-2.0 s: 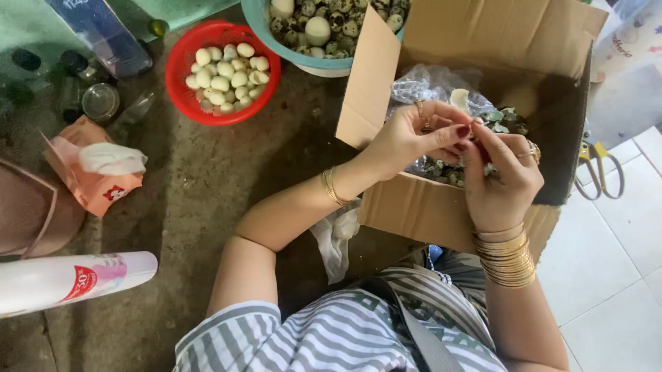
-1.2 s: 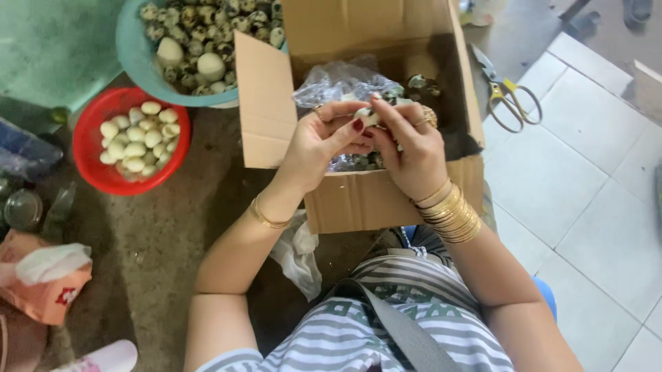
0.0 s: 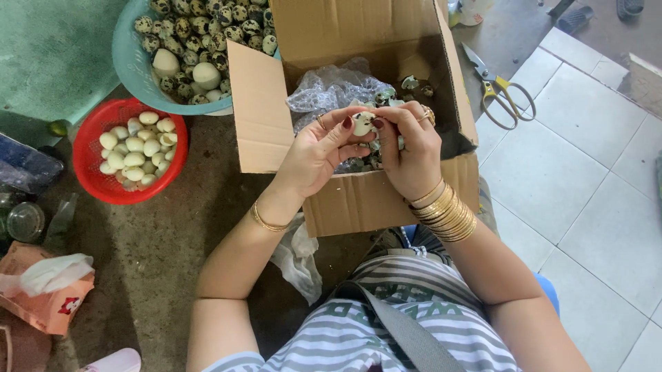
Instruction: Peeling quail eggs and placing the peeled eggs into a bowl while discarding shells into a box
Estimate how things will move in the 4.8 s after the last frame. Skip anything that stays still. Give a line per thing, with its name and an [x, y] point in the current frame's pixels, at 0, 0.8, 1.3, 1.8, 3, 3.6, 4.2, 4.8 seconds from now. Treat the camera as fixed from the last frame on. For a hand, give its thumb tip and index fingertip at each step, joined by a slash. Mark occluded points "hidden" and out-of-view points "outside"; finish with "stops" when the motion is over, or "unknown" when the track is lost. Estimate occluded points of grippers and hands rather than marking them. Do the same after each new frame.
quail egg: [362, 124] [149, 114] hidden hidden hidden hidden hidden hidden
quail egg: hidden hidden hidden hidden [359, 125] [362, 139] [361, 132] [363, 133]
left hand: [351, 121]/[365, 110] [140, 89]/[152, 86] [149, 75]/[153, 69] unknown
right hand: [380, 118]/[373, 110] [402, 114]/[390, 103] [386, 123]/[385, 124] [387, 129]/[388, 134] [383, 130]/[373, 123] [390, 116]/[385, 119] [378, 114]/[367, 114] [388, 116]/[383, 115]

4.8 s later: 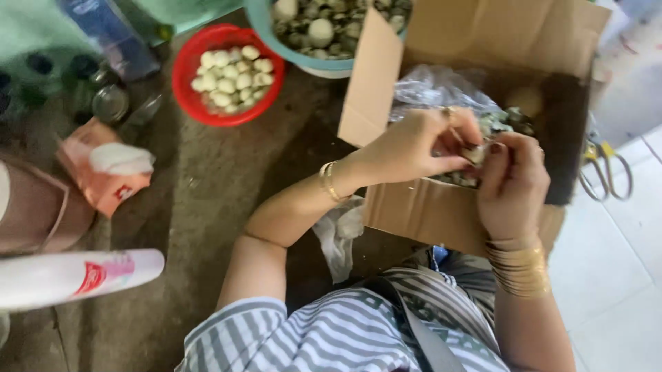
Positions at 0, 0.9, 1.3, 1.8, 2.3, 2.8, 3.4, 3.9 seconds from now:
quail egg: [474, 154] [478, 141] [488, 145] [486, 135] [479, 130] [481, 142] [475, 145] [479, 125]
left hand: [469, 163]/[478, 142] [474, 154]/[479, 129] [482, 162]/[499, 134] [484, 150]/[489, 124] [489, 150]/[497, 119] [483, 160]/[493, 96] [478, 139]/[493, 123] [479, 122]/[482, 112]
right hand: [503, 147]/[498, 143] [501, 141]/[490, 130] [533, 132]/[520, 132] [507, 141]/[502, 131] [513, 137]/[501, 132] [502, 138]/[491, 129] [536, 128]/[518, 122] [498, 134]/[496, 116]

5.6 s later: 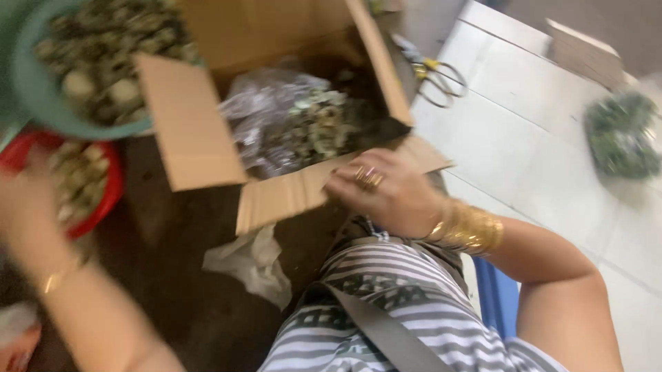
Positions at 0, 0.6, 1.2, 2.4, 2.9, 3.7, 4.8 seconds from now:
quail egg: hidden hidden hidden [210, 120] [298, 127] stops
right hand: [344, 192]/[329, 183] [328, 215]/[330, 206] [316, 205]/[309, 177] [318, 141]/[307, 127] [313, 126]/[302, 116] [310, 117]/[297, 110] [316, 109]/[305, 108]

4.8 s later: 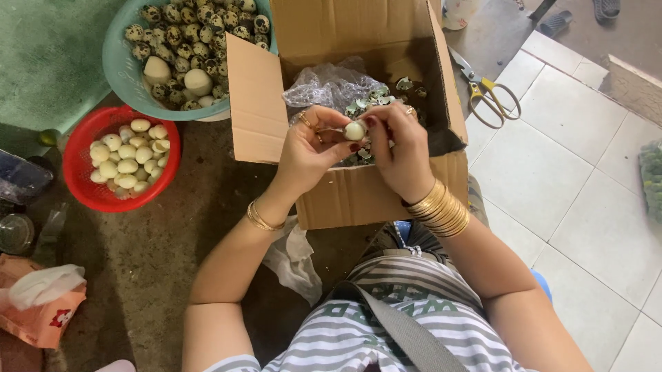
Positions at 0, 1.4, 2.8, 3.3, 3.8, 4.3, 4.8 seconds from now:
quail egg: [355, 130] [355, 129] [349, 132] [350, 137] [348, 129] [347, 126] [80, 98]
left hand: [359, 146]/[348, 121] [350, 135]/[353, 113] [349, 136]/[347, 115] [352, 141]/[349, 114] [348, 134]/[347, 113] [340, 126]/[343, 105] [88, 93]/[69, 82]
right hand: [374, 119]/[363, 117] [375, 119]/[370, 121] [389, 107]/[379, 114] [365, 126]/[354, 123] [376, 113]/[365, 103] [371, 120]/[358, 113] [359, 131]/[363, 107]

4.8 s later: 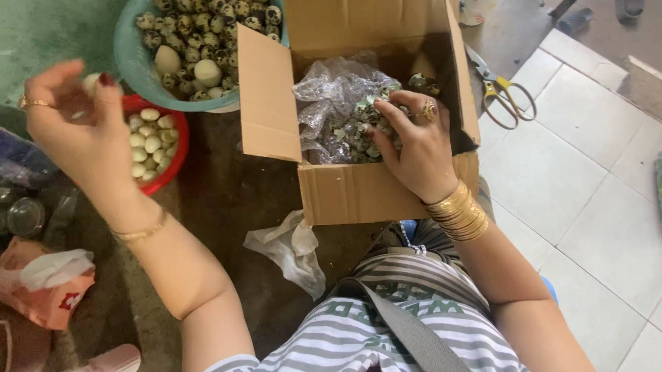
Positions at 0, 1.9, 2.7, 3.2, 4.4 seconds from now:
right hand: [370, 127]/[376, 102] [376, 130]/[375, 104] [408, 115]/[397, 103] [411, 97]/[407, 94] [393, 101]/[383, 89]

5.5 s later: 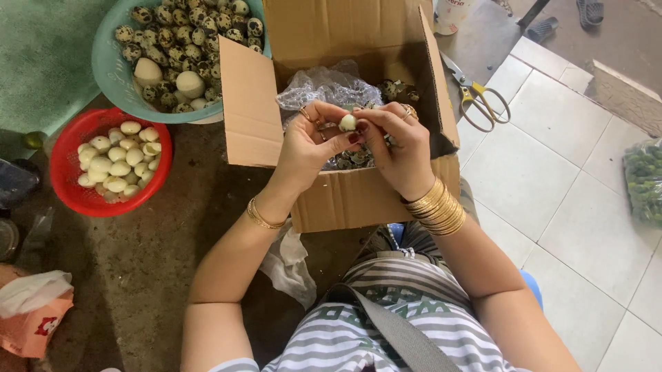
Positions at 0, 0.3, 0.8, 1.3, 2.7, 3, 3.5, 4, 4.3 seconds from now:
quail egg: [349, 124] [357, 125] [353, 142] [345, 123] [349, 127] [345, 120] [351, 123] [345, 119] [323, 118]
left hand: [356, 136]/[346, 114] [356, 138]/[355, 112] [350, 139]/[360, 124] [343, 120]/[344, 111] [348, 131]/[349, 105] [343, 121]/[342, 106] [349, 128]/[348, 112] [346, 122]/[344, 106] [318, 118]/[319, 99]
right hand: [363, 119]/[354, 113] [376, 110]/[365, 111] [381, 102]/[376, 110] [360, 124]/[350, 115] [389, 100]/[375, 101] [367, 114]/[364, 110] [367, 113]/[365, 111] [372, 107]/[368, 107] [378, 100]/[376, 104]

